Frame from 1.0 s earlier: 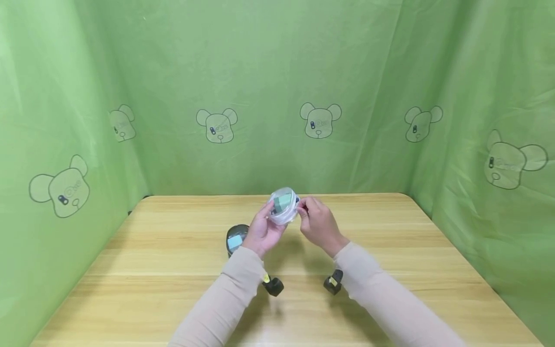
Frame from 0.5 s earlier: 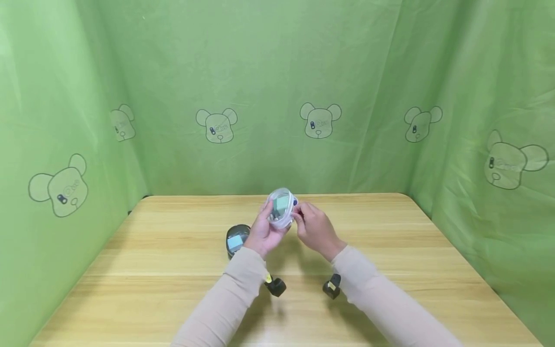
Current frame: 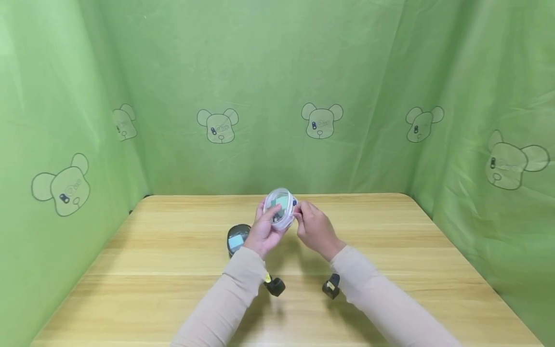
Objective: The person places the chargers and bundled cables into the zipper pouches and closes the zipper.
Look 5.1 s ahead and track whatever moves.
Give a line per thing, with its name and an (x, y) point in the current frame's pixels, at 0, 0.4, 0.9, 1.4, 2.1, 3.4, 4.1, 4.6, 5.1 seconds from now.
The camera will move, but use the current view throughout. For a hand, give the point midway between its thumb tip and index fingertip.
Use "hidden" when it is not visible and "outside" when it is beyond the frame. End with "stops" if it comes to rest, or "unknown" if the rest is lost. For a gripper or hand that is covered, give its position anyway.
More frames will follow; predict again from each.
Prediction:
right hand: (309, 212) (310, 212) (312, 211) (313, 208) (314, 207) (317, 205) (312, 208) (305, 215) (307, 213)

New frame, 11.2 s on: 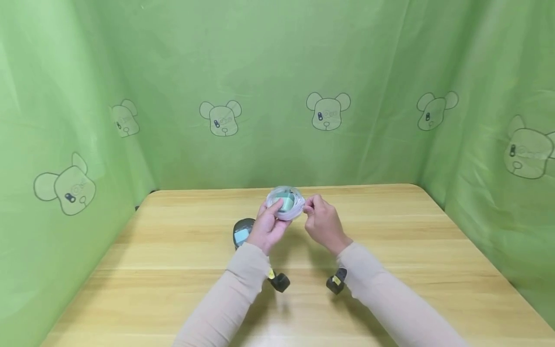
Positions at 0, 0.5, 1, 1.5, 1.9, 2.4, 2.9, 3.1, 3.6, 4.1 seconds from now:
left hand: (292, 195) (292, 196) (294, 198) (295, 196) (294, 192) (297, 194) (299, 195) (300, 197) (300, 200) (302, 205)

